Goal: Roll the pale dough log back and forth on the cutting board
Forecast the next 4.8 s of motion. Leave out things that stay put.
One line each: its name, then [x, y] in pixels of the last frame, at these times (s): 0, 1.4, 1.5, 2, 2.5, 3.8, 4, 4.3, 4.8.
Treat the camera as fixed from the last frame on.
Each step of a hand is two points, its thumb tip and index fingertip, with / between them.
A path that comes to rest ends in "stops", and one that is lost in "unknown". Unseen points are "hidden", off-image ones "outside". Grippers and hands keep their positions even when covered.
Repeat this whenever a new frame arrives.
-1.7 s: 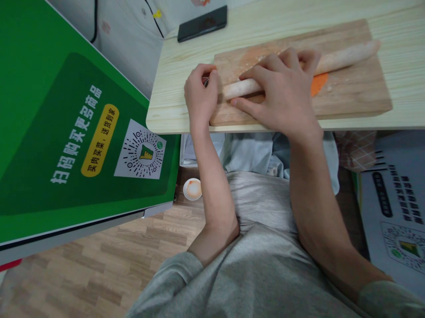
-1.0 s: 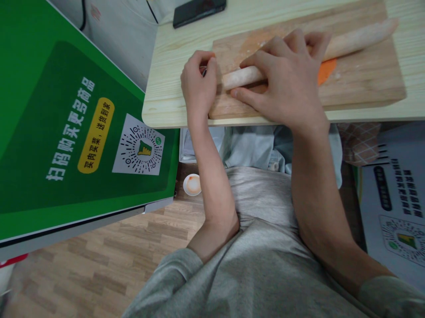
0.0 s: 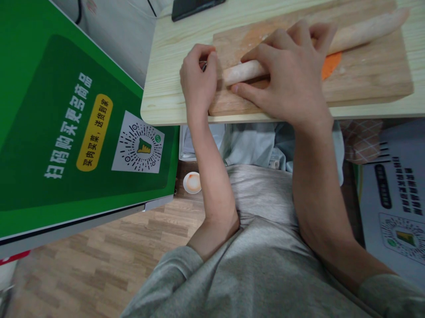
pale dough log: [309, 49] [310, 49] [310, 49] [310, 49] [311, 49] [302, 57] [300, 58] [270, 64] [270, 64]
right hand: [229, 83]/[234, 65] [231, 83]/[231, 67] [230, 82]/[231, 66] [230, 84]/[232, 66] [230, 87]/[238, 64] [228, 86]/[245, 60] stops

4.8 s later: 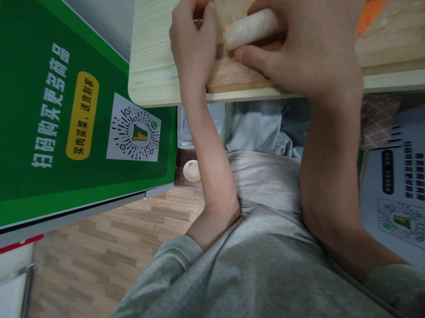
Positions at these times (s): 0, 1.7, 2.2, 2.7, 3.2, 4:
pale dough log: [286, 17] [278, 22] [276, 24] [278, 22] [294, 15] [295, 14]
left hand: [203, 14]/[211, 7] [194, 10]/[200, 4] unknown
right hand: [235, 52]/[249, 14] [240, 53]/[255, 9] [240, 51]/[258, 6] [238, 53]/[254, 10] [232, 55]/[251, 15] [232, 54]/[250, 16]

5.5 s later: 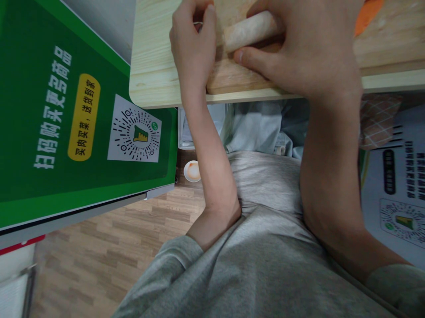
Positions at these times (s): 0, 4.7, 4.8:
pale dough log: [289, 18] [279, 22] [320, 4]
right hand: [233, 60]/[249, 15] [237, 52]/[255, 10] [232, 57]/[249, 20]

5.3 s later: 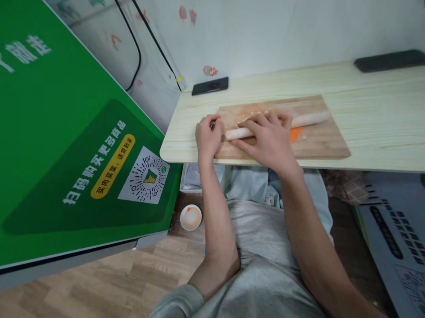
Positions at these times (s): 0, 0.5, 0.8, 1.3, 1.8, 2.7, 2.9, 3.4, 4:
right hand: [232, 135]/[239, 129] [234, 138]/[240, 128] [234, 138]/[240, 127] [234, 139]/[240, 127] [234, 138]/[240, 127] [236, 139]/[239, 127] [235, 139]/[239, 126] [235, 143]/[239, 126] [236, 145]/[239, 127]

